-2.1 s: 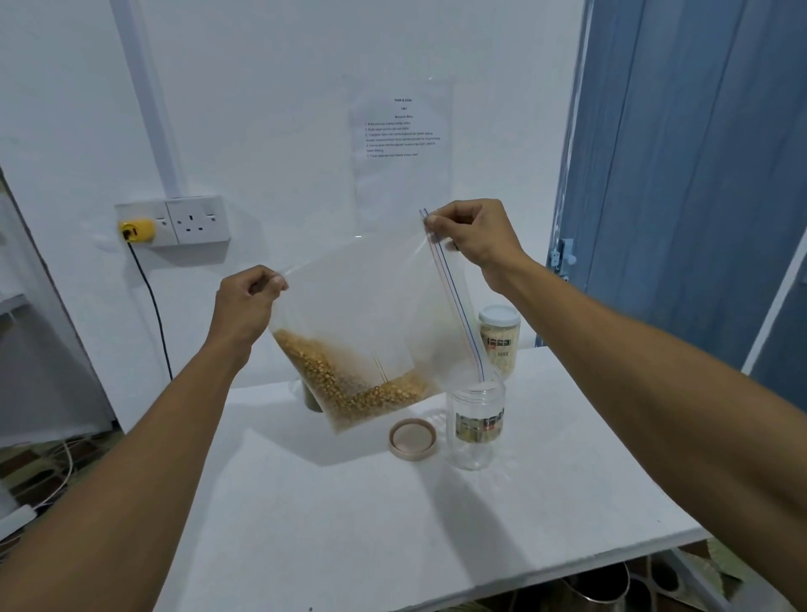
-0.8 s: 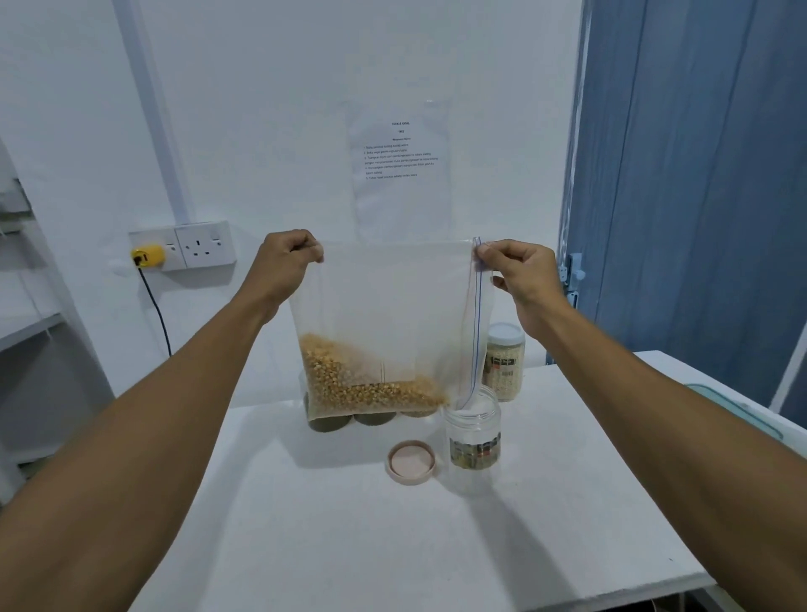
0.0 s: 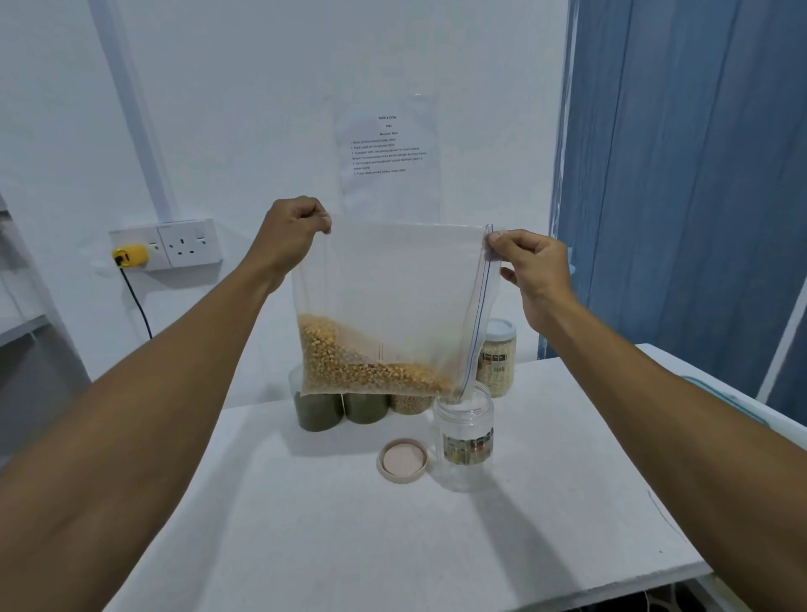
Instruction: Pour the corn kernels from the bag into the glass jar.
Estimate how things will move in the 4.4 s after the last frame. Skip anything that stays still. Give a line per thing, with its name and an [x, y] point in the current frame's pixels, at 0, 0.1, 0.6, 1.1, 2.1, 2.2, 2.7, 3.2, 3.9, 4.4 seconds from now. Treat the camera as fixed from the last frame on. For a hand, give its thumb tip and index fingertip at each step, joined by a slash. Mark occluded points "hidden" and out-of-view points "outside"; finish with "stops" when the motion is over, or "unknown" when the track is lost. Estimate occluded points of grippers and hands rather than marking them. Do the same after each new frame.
left hand: [325, 221]/[326, 235] [328, 218]/[328, 233] [334, 213]/[336, 225] [339, 211]/[342, 222] [339, 204]/[341, 216] [339, 202]/[339, 214] [342, 198]/[347, 210] [345, 195]/[347, 207] [346, 198]/[347, 210] [349, 181]/[349, 191]
right hand: [489, 239]/[486, 243] [492, 240]/[489, 245] [499, 243]/[495, 248] [501, 246]/[498, 251] stops

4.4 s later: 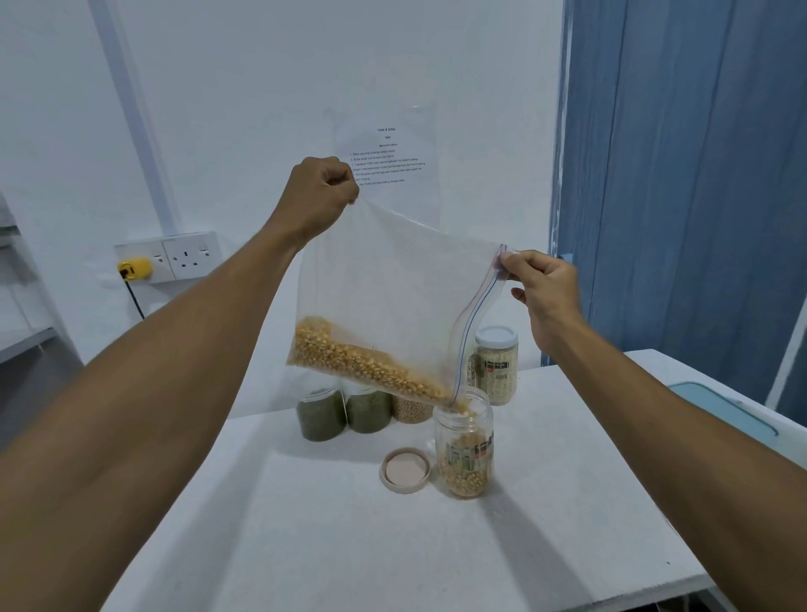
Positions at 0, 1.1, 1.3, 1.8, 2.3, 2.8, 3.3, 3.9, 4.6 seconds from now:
clear plastic zip bag: [395, 305] [401, 307] [402, 304] [405, 303] [405, 304] [405, 314] stops
left hand: [346, 193]/[347, 203] [353, 201]/[355, 212] [356, 196]/[357, 207] [358, 201]/[348, 209] [373, 234]/[357, 223] [355, 246]/[355, 246] [346, 243]/[347, 252] [363, 244]/[354, 236] [351, 282]/[364, 243]

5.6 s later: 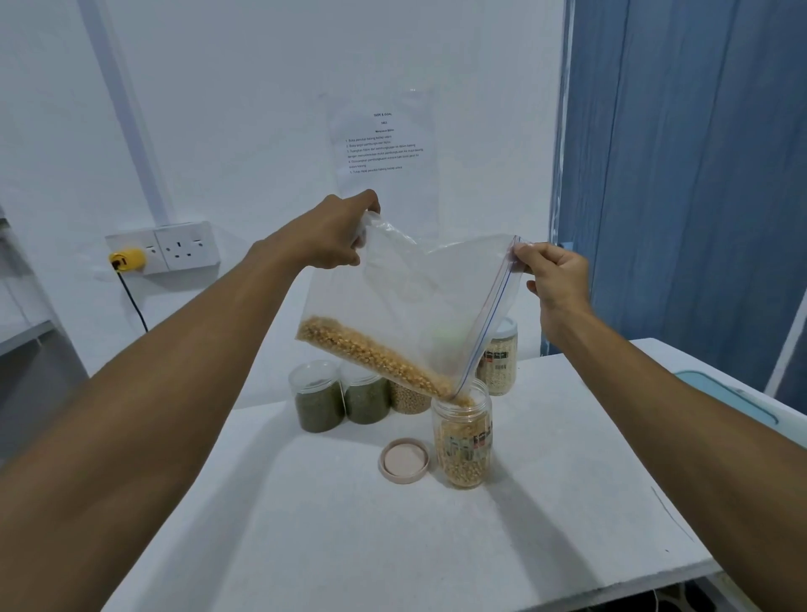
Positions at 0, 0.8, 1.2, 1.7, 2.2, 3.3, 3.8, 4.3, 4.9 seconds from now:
clear plastic zip bag: [409, 308] [416, 304] [414, 303] [422, 299] [428, 299] [429, 306] [425, 296] [431, 285] [439, 283]
left hand: [353, 258]/[372, 220] [361, 253]/[381, 218] [360, 244]/[384, 208] [371, 236]/[398, 205] [379, 235]/[406, 201] [398, 243]/[378, 229] [334, 281]/[340, 285] [337, 262]/[341, 269] [346, 251]/[345, 258]
right hand: [510, 247]/[507, 254] [518, 250]/[515, 254] [521, 248]/[519, 252] [534, 248]/[531, 253] [537, 250]/[535, 256] [547, 257]/[546, 259] [545, 254]/[542, 257] [557, 258]/[554, 265] [567, 261]/[562, 268]

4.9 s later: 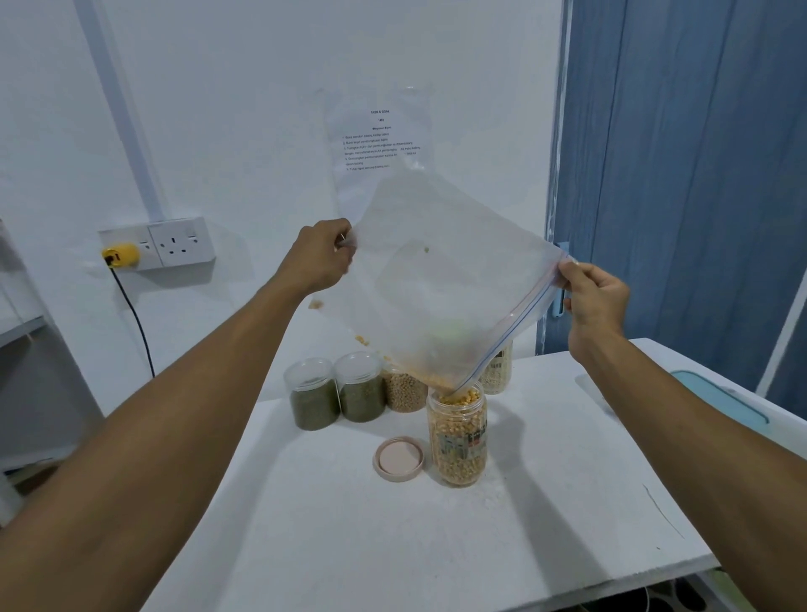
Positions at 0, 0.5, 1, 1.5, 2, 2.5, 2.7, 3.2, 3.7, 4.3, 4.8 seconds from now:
clear plastic zip bag: [435, 281] [441, 275] [447, 274] [446, 269] [446, 276] [463, 312] [465, 317] [467, 316] [447, 306] [440, 281] [450, 275]
left hand: [341, 248]/[341, 255] [356, 231]/[353, 244] [363, 218]/[366, 233] [355, 223]/[360, 237] [362, 242]/[355, 257] [341, 333]/[342, 309] [391, 379]/[387, 326] [408, 380]/[411, 384] [360, 371]/[353, 332] [315, 294]/[325, 285] [325, 282]/[326, 271]
right hand: [562, 260]/[557, 267] [570, 262]/[566, 267] [575, 259]/[571, 265] [576, 256]/[573, 263] [570, 263]/[566, 269] [567, 262]/[563, 267] [561, 263]/[556, 267] [563, 259]/[556, 263] [555, 269]/[550, 274] [565, 281]/[561, 285] [576, 271]/[572, 275]

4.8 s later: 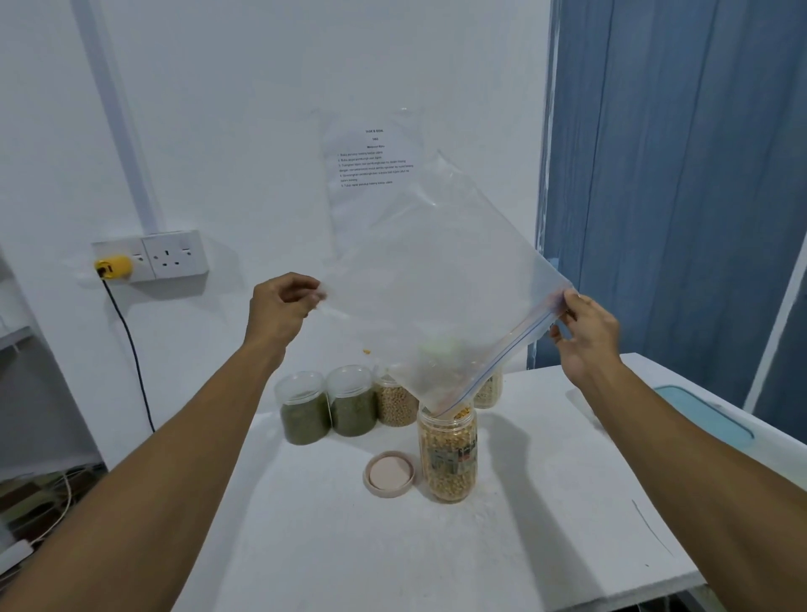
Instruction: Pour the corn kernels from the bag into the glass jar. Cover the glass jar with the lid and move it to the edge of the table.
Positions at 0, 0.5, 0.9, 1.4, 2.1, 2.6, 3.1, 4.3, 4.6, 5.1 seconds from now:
clear plastic zip bag: [440, 290] [438, 295] [447, 287] [445, 293] [416, 337] [360, 399] [306, 444] [469, 493] [612, 461] [747, 471]
left hand: [318, 296]/[318, 286] [315, 297]/[319, 291] [315, 296]/[322, 291] [310, 296]/[317, 295] [282, 333]/[291, 336] [284, 314]/[287, 317] [240, 361]/[244, 367] [367, 400]/[366, 414] [527, 397]/[531, 407] [680, 409]/[684, 412]
right hand: [563, 288]/[559, 292] [547, 290]/[550, 294] [565, 290]/[566, 294] [557, 287]/[556, 287] [518, 264]/[520, 263] [326, 307]/[333, 293] [288, 366]/[286, 371] [554, 403]/[547, 403] [716, 398]/[712, 402] outside/[805, 410]

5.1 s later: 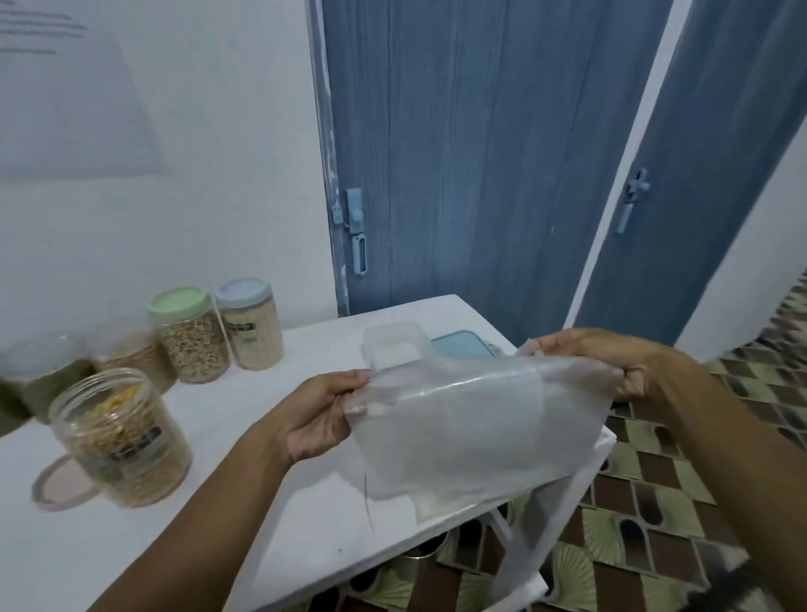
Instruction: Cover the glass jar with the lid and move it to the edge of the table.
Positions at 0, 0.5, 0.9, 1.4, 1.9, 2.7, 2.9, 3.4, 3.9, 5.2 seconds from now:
clear plastic zip bag: [479, 427] [482, 458] [534, 486] [500, 452] [480, 438] [496, 422] stops
clear labelled glass jar: [124, 438] [124, 438] [124, 438] [124, 438] [124, 438] [124, 438] [124, 438] [132, 434] [139, 437] [147, 443]
round pale pink lid: [66, 482] [66, 482] [66, 482] [66, 482] [66, 482] [66, 482] [66, 482] [66, 482] [15, 428] [134, 395]
left hand: [380, 381]/[399, 380] [431, 427]/[382, 391] [444, 379]/[430, 358] [436, 350]/[434, 346] [434, 381]/[434, 373] [343, 392]/[330, 379] [229, 392]/[222, 379] [75, 514]/[65, 461] [28, 442]/outside [145, 416]/[157, 365]
right hand: [533, 361]/[518, 368] [515, 382]/[515, 366] [527, 387]/[526, 382] [508, 342]/[502, 349] [494, 337]/[503, 341] [393, 370]/[384, 353] [310, 395]/[301, 375] [99, 485]/[145, 403] [103, 487]/[153, 415] [103, 464]/[165, 390]

